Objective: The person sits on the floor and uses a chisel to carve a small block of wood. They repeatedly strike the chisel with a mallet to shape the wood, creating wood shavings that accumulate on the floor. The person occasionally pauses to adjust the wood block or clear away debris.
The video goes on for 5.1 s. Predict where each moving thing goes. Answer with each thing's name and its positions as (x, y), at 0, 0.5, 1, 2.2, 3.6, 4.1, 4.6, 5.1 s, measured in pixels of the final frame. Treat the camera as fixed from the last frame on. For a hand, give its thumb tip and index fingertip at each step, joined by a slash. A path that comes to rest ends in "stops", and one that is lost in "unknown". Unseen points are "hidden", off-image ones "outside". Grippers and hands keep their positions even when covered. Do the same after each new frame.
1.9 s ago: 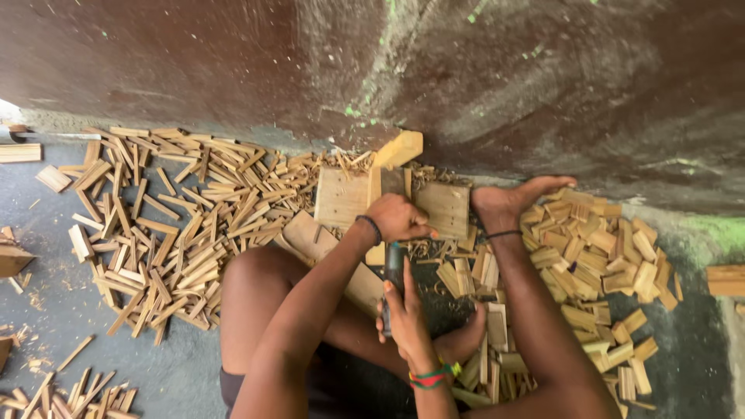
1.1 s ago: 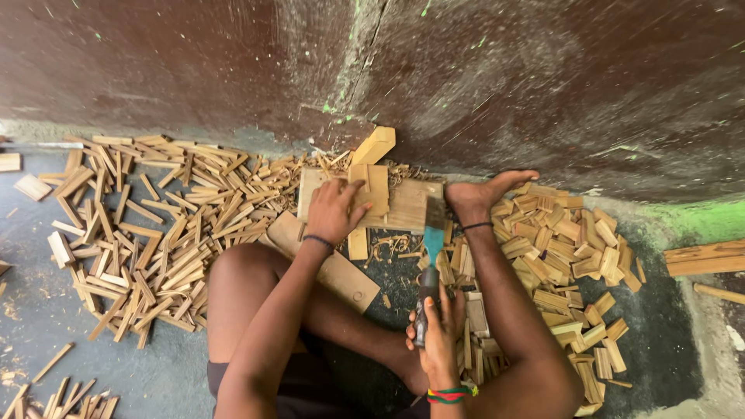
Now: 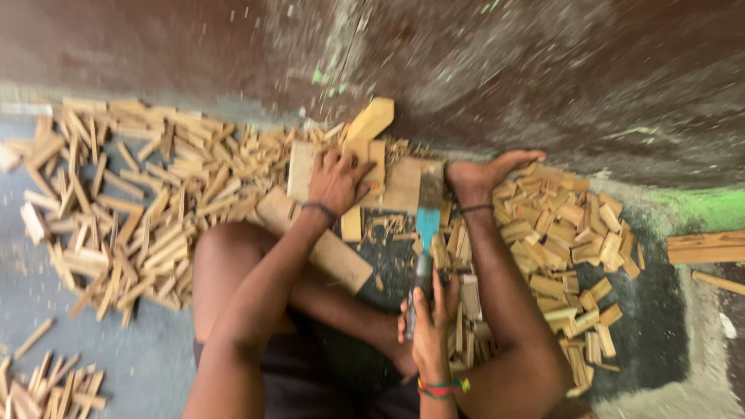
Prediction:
wide chisel with teal blade and dark handle: (425, 251) (410, 254) (390, 252) (379, 249) (428, 221) (435, 250) (431, 252) (411, 249)
left hand: (372, 182)/(374, 160) (380, 187)/(358, 139) (433, 239)/(429, 212) (420, 229)/(399, 226) (389, 197)/(378, 193) (373, 175)/(365, 151) (366, 175)/(353, 161) (370, 185)/(347, 148)
right hand: (415, 290)/(432, 267) (404, 298)/(420, 271) (395, 297)/(404, 269) (370, 297)/(392, 265) (421, 260)/(428, 240) (426, 287)/(437, 268) (423, 290)/(436, 269) (404, 294)/(420, 269)

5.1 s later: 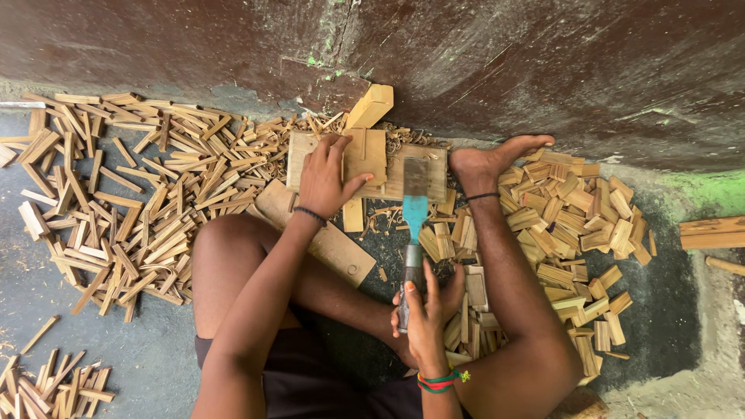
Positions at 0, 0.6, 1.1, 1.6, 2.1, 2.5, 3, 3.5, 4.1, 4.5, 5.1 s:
wide chisel with teal blade and dark handle: (414, 241) (384, 246) (383, 227) (380, 211) (446, 219) (426, 227) (414, 213) (420, 209) (422, 213) (422, 217) (430, 221)
thin small wooden strip: (364, 144) (364, 144) (364, 144) (364, 144) (364, 144) (343, 137) hidden hidden hidden hidden hidden
left hand: (371, 175)/(346, 138) (420, 238)/(416, 216) (420, 225)/(404, 213) (418, 203)/(401, 193) (365, 171)/(347, 143) (362, 153)/(354, 154) (34, 350)/(39, 345) (104, 305)/(56, 302) (122, 334)/(83, 307) (94, 380)/(53, 357) (73, 300)/(44, 295)
right hand: (408, 286)/(424, 261) (385, 288)/(398, 260) (379, 270)/(394, 244) (375, 248)/(389, 223) (431, 256)/(440, 236) (411, 265)/(426, 247) (391, 244)/(403, 235) (397, 239)/(405, 236) (396, 244)/(403, 243) (397, 243)/(402, 245) (552, 137)/(528, 120)

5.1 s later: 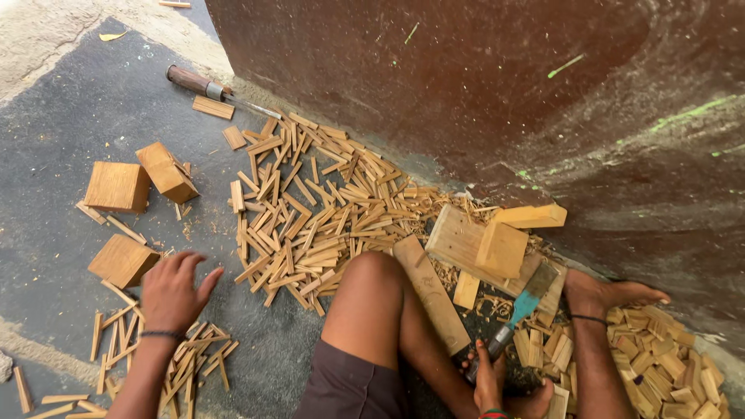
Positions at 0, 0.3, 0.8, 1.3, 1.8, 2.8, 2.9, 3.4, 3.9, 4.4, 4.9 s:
wide chisel with teal blade and dark handle: (511, 325) (510, 329) (508, 338) (511, 326) (511, 331) (503, 305) (502, 304) (490, 309) (483, 315) stops
small flat wooden slat: hidden hidden hidden hidden hidden (364, 165) (400, 173) (496, 244) (490, 251) (497, 242) (497, 242)
left hand: (221, 272)/(202, 259) (275, 175)/(266, 166) (303, 156)/(313, 142) (262, 148)/(263, 151) (301, 147)/(306, 137) (366, 166)/(371, 159) (393, 167)/(402, 160) (481, 240)/(492, 238) (471, 236)/(491, 232) (470, 264)/(476, 237) (481, 259)/(481, 228)
right hand: (670, 302)/(641, 274) (668, 304)/(641, 275) (671, 311)/(644, 281) (672, 313)/(644, 285) (673, 317)/(644, 289) (676, 312)/(641, 285) (682, 313)/(644, 284) (685, 318)/(639, 297) (674, 309)/(636, 299) (685, 300)/(649, 296) (474, 355)/(473, 343)

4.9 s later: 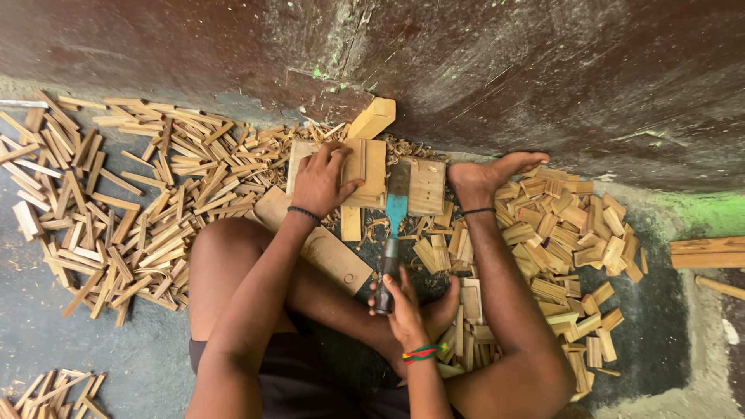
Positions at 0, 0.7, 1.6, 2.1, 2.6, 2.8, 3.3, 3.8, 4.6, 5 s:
wide chisel with teal blade and dark handle: (393, 235) (407, 248) (402, 246) (399, 244) (393, 245) (391, 244) (388, 244) (390, 245) (404, 248) (435, 261)
small flat wooden slat: (362, 159) (362, 159) (368, 159) (349, 151) (357, 159) (352, 161) (355, 153) stops
left hand: (360, 183)/(347, 150) (364, 182)/(350, 154) (360, 156)/(353, 145) (352, 152)/(334, 157) (367, 150)/(350, 158) (365, 144)/(347, 148) (358, 174)/(346, 151) (368, 196)/(346, 152) (356, 178)/(339, 142) (366, 191)/(341, 139)
right hand: (388, 278)/(388, 266) (398, 292)/(420, 268) (390, 289)/(411, 266) (387, 285)/(392, 277) (377, 284)/(380, 283) (373, 284)/(378, 284) (368, 284)/(372, 286) (371, 283)/(377, 285) (394, 292)/(415, 267) (425, 305)/(446, 282)

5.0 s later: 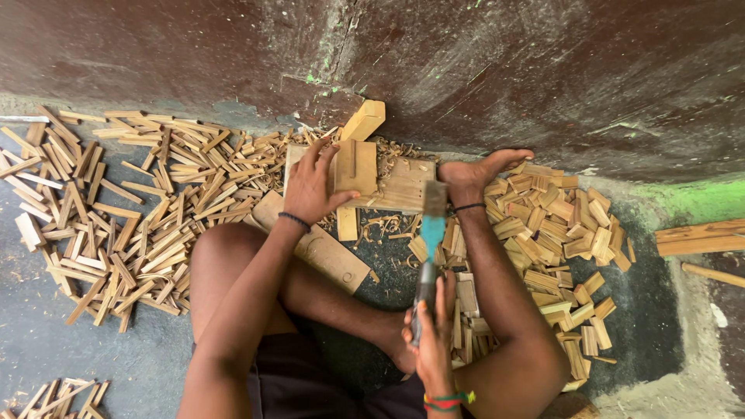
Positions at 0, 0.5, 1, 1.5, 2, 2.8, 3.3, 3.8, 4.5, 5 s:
wide chisel with teal blade and dark handle: (430, 260) (384, 267) (381, 263) (378, 260) (370, 242) (373, 234) (370, 219) (410, 242) (402, 246) (404, 259)
left hand: (359, 194)/(333, 145) (418, 254)/(403, 246) (414, 244)/(395, 241) (411, 239)/(390, 233) (406, 226)/(382, 218) (412, 209)/(394, 205) (404, 199)/(390, 197) (231, 172)/(217, 148) (327, 184)/(306, 156) (352, 182)/(344, 158)
right hand: (422, 303)/(440, 279) (394, 312)/(400, 288) (395, 307)/(398, 281) (382, 307)/(393, 278) (365, 291)/(382, 261) (369, 274)/(387, 247) (369, 257)/(382, 233) (403, 279)/(417, 260) (396, 290)/(411, 267) (396, 303)/(412, 281)

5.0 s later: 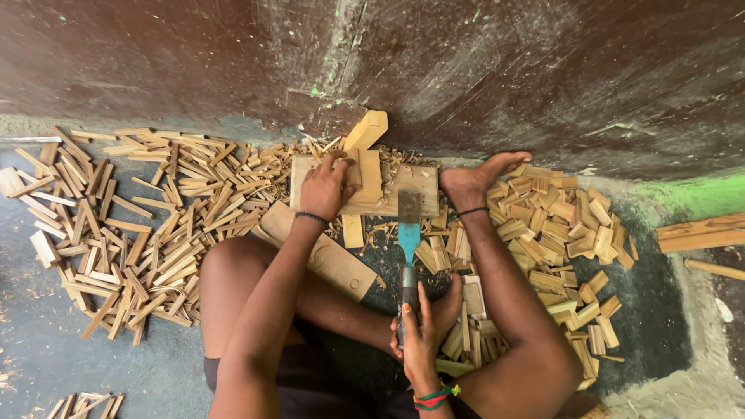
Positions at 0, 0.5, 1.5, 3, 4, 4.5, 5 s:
wide chisel with teal blade and dark handle: (410, 264) (399, 264) (379, 242) (408, 266) (407, 270) (389, 271) (384, 266)
left hand: (355, 190)/(347, 166) (389, 217)/(375, 179) (414, 231)/(393, 230) (365, 199)/(359, 173) (380, 208)/(363, 171) (428, 261)/(413, 252) (420, 252)/(400, 247)
right hand: (404, 307)/(418, 286) (400, 308)/(412, 282) (381, 282)/(393, 256) (406, 308)/(417, 287) (407, 312)/(419, 289) (397, 315)/(403, 287) (392, 311)/(398, 284)

